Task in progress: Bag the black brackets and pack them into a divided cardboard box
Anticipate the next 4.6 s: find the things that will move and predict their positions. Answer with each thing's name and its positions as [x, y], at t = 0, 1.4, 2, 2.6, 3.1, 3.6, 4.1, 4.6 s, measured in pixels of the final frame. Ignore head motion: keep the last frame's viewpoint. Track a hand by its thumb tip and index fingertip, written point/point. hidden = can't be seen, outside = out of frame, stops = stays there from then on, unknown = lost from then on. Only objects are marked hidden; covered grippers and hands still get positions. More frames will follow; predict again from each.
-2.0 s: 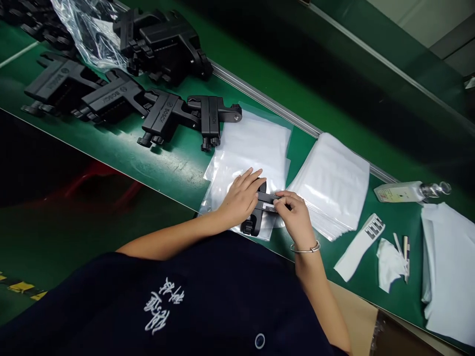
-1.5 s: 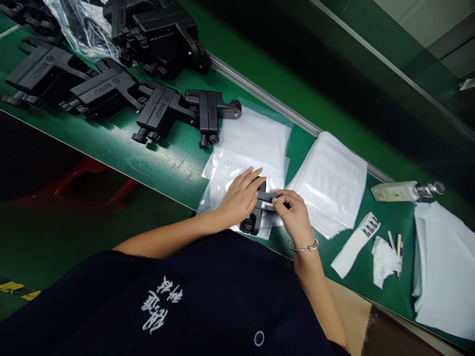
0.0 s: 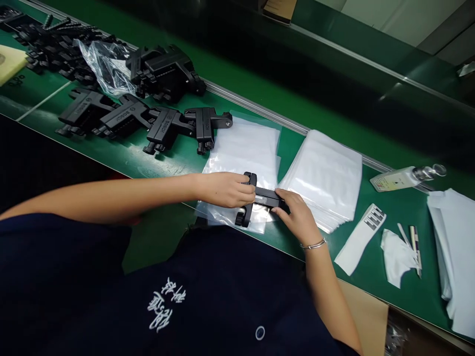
black plastic bracket: [258, 197] [260, 198] [263, 198] [264, 199] [322, 198] [322, 194] [315, 187] [353, 223]
clear plastic bag: [243, 160] [243, 160] [243, 160] [243, 160] [243, 160] [244, 170] [242, 173] [241, 179]
small barcode sticker: [260, 201] [262, 201] [264, 202] [266, 203] [325, 210] hidden hidden hidden
left hand: [247, 198]/[249, 210] [260, 197]/[268, 186] [264, 199]/[274, 179] [244, 170]/[245, 153] [251, 213]/[258, 195] [228, 215]/[238, 212] [220, 208]/[234, 207] [235, 200]/[224, 203]
right hand: [272, 208]/[272, 190] [272, 208]/[274, 188] [271, 208]/[273, 190] [280, 217]/[286, 199] [331, 232]/[362, 223] [349, 213]/[331, 204] [335, 205]/[322, 197] [343, 224]/[323, 212]

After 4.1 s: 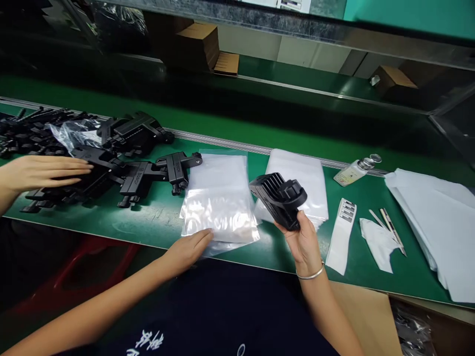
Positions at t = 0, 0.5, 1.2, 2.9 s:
black plastic bracket: [279, 199] [319, 221] [315, 245] [224, 260]
clear plastic bag: [220, 202] [214, 207] [217, 205] [240, 277]
left hand: [201, 242]/[217, 237] [215, 229]/[205, 236] [233, 228]/[238, 232] [231, 257]/[242, 238]
right hand: [298, 210]/[288, 206] [310, 225]/[295, 218] [322, 238]/[302, 223] [249, 251]/[238, 240]

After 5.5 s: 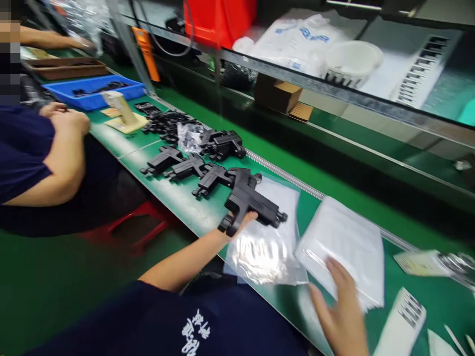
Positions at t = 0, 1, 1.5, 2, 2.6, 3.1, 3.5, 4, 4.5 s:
black plastic bracket: [249, 201] [322, 268] [321, 270] [303, 263] [299, 256] [302, 251] [309, 251] [305, 251] [286, 224]
left hand: [256, 210]/[259, 202] [301, 262]/[296, 243] [292, 270]/[308, 252] [291, 248]/[289, 236] [282, 260]/[282, 232] [289, 230]/[287, 224] [298, 240]/[296, 225] [292, 231]/[292, 224] [268, 202]/[277, 212]

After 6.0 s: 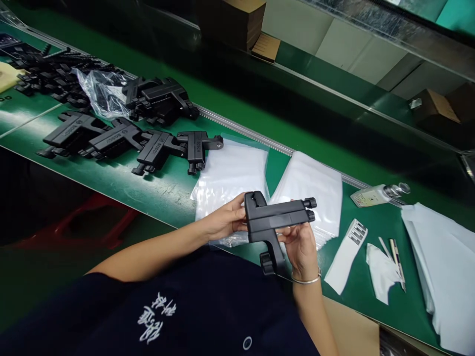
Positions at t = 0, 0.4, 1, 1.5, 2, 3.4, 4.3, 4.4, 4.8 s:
black plastic bracket: [272, 220] [270, 219] [252, 213] [270, 212] [264, 210] [246, 209] [239, 209] stops
white label backing strip: [347, 256] [347, 256] [347, 256] [338, 252] [321, 270] [350, 248] stops
small barcode sticker: hidden hidden hidden hidden [356, 259] [260, 214] [249, 216] stops
left hand: [250, 211]/[257, 199] [250, 205]/[254, 217] [255, 192]/[258, 195] [277, 197]/[275, 186] [351, 261]/[355, 256] [236, 206]/[246, 190] [236, 212]/[247, 198] stops
right hand: [304, 225]/[291, 208] [298, 226]/[288, 220] [311, 240]/[316, 221] [360, 240]/[356, 246] [373, 269]/[364, 265] [271, 208]/[270, 216] [256, 211]/[256, 220] stops

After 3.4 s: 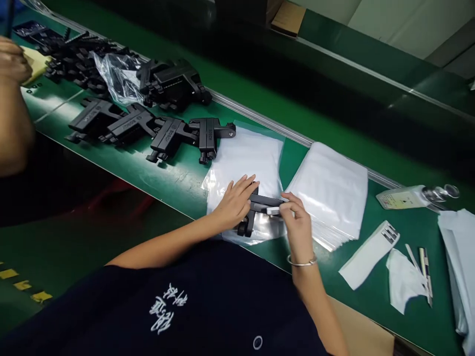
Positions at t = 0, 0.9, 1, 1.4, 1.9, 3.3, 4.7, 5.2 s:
black plastic bracket: [258, 206] [250, 205] [250, 205] [250, 205] [250, 206] [249, 205] [305, 220] [327, 214]
clear plastic bag: [246, 170] [246, 170] [246, 170] [246, 170] [246, 170] [246, 170] [246, 170] [245, 186]
small barcode sticker: [272, 211] [261, 212] [261, 212] [260, 212] [261, 212] [259, 212] [297, 221] [326, 207]
left hand: [247, 200]/[259, 184] [247, 206]/[259, 192] [247, 206]/[259, 192] [247, 206]/[259, 192] [247, 206]/[259, 192] [248, 215]/[257, 210] [245, 195]/[251, 177] [224, 213]/[245, 208]
right hand: [285, 206]/[283, 213] [268, 207]/[268, 216] [269, 207]/[268, 216] [268, 207]/[268, 216] [268, 207]/[269, 218] [265, 207]/[265, 217] [307, 238]/[336, 225] [337, 230]/[350, 215]

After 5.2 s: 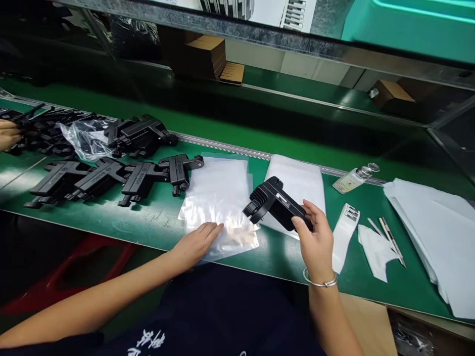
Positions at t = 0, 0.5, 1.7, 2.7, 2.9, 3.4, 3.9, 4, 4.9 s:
black plastic bracket: [276, 204] [265, 208] [258, 259] [226, 205] [226, 200] [215, 236] [235, 251] [232, 246] outside
clear plastic bag: [220, 205] [221, 207] [216, 207] [239, 218] [261, 231] [227, 241] [254, 242] [245, 242] outside
small barcode sticker: [283, 201] hidden [272, 252] hidden hidden [204, 253] [222, 263] [221, 261] outside
left hand: [203, 235]/[223, 225] [210, 235]/[204, 242] [235, 208]/[239, 194] [284, 249]/[301, 248] [247, 241]/[266, 223] [206, 247]/[231, 216] [230, 264]/[250, 233] [232, 255]/[249, 224] [310, 280]/[328, 265]
right hand: [294, 216]/[302, 202] [284, 210]/[287, 201] [288, 258]/[282, 232] [242, 215]/[239, 203] [246, 224]/[235, 213] [241, 262]/[237, 250] [284, 198]/[285, 204] [349, 184]/[341, 193] outside

